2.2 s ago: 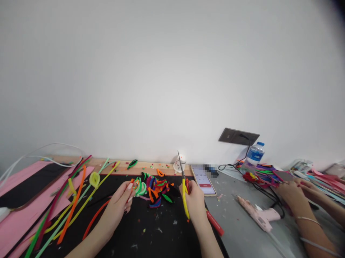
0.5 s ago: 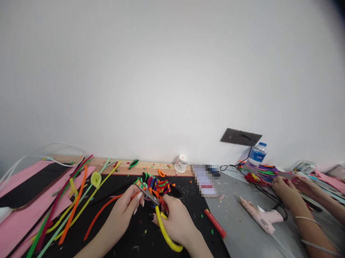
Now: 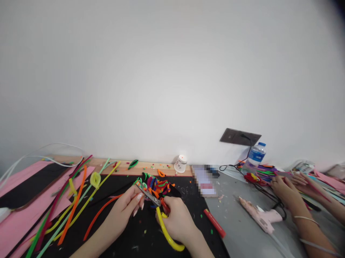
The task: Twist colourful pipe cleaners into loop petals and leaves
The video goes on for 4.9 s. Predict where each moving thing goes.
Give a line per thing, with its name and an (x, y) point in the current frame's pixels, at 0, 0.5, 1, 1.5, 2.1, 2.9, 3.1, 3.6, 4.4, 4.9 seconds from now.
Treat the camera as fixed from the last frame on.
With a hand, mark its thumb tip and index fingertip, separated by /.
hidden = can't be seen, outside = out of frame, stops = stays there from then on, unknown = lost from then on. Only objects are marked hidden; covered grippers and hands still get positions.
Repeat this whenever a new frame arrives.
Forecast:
scissors with yellow and red handles: (158, 206) (161, 205) (177, 185) (184, 186) stops
orange pipe cleaner petal: hidden hidden (139, 199) (143, 204) (154, 202) (154, 211) (155, 210) (156, 206) (155, 207) (154, 203)
left hand: (143, 194)/(143, 204) (145, 194)/(143, 206) (144, 192)/(145, 194) (145, 193)/(145, 194) (152, 203)/(148, 204) (156, 207)/(147, 222) (156, 207)/(146, 221) (154, 206)/(147, 224) (155, 207)/(146, 228) (152, 203)/(142, 220)
right hand: (163, 214)/(166, 216) (168, 212)/(167, 217) (180, 192)/(181, 188) (190, 194)/(188, 187) (158, 202)/(163, 214) (159, 199)/(158, 214) (158, 201)/(158, 215) (162, 197)/(160, 212) (160, 199)/(156, 213) (161, 198)/(159, 211)

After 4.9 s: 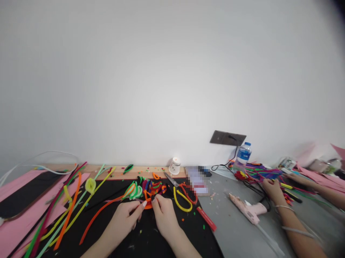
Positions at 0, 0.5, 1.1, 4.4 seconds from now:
orange pipe cleaner petal: (148, 204) (146, 206) (147, 203) (124, 179)
left hand: (146, 203)/(138, 220) (143, 205)/(134, 221) (141, 203)/(134, 217) (134, 190)/(138, 189)
right hand: (155, 198)/(154, 211) (154, 201)/(152, 210) (154, 201)/(153, 210) (162, 197)/(159, 198)

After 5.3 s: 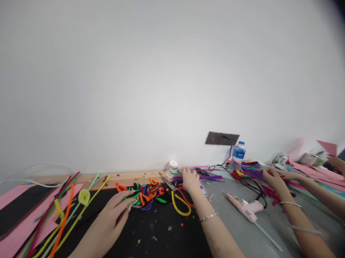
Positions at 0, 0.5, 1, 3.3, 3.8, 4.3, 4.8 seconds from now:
bunch of pink, purple and green pipe cleaners: (201, 173) (197, 171) (177, 169) (79, 197) (64, 220) stops
bunch of purple, red and blue pipe cleaners: (209, 177) (209, 177) (209, 177) (209, 177) (174, 172) (158, 191) (133, 199)
blue pipe cleaner: hidden hidden hidden hidden hidden (172, 151) (149, 164)
left hand: (129, 208)/(136, 200) (126, 209)/(134, 203) (139, 196)/(141, 176) (103, 200)/(105, 186) (128, 200)/(131, 183) (133, 191)/(142, 186) (144, 210)/(142, 208)
right hand: (188, 179)/(183, 171) (187, 168)/(185, 169) (192, 141)/(187, 147) unknown

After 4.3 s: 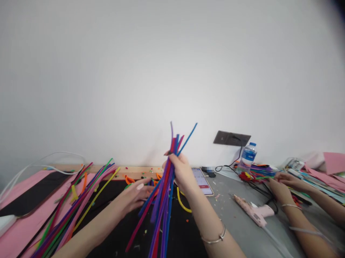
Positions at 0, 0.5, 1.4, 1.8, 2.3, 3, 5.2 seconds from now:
bunch of purple, red and blue pipe cleaners: (166, 186) (142, 192) (149, 192) (148, 194) (138, 192) (124, 192) (77, 196)
blue pipe cleaner: (182, 148) (158, 160) (163, 159) (161, 159) (159, 162) (175, 166) hidden
left hand: (143, 185)/(151, 181) (152, 204)/(150, 201) (144, 209)/(151, 217) (153, 206)/(154, 207) (148, 188)/(147, 192) (137, 183)/(133, 193) unknown
right hand: (170, 155)/(167, 155) (140, 170)/(138, 176) (155, 160)/(149, 162) (153, 160)/(149, 164) (157, 156)/(149, 169) (179, 151)/(174, 156) (153, 173)/(150, 161)

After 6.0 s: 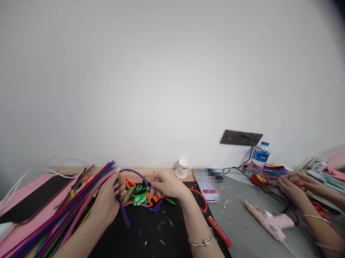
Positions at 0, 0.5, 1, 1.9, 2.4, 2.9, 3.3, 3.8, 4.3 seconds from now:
purple pipe cleaner: (126, 171) (125, 177) (127, 189) (142, 182) (148, 188) (148, 187) (145, 219) (151, 215) (153, 206)
right hand: (154, 185)/(151, 190) (138, 203)/(138, 206) (137, 203)/(138, 200) (160, 176)/(161, 180) (164, 177)/(165, 181) (165, 179)/(165, 183) (152, 201)/(154, 203) (152, 176)/(153, 170) (148, 206)/(152, 204)

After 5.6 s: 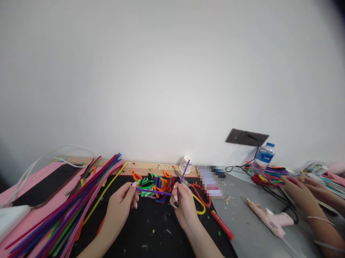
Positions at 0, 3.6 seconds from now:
purple pipe cleaner: (168, 193) (131, 178)
left hand: (137, 185)/(137, 197) (139, 195)/(136, 200)

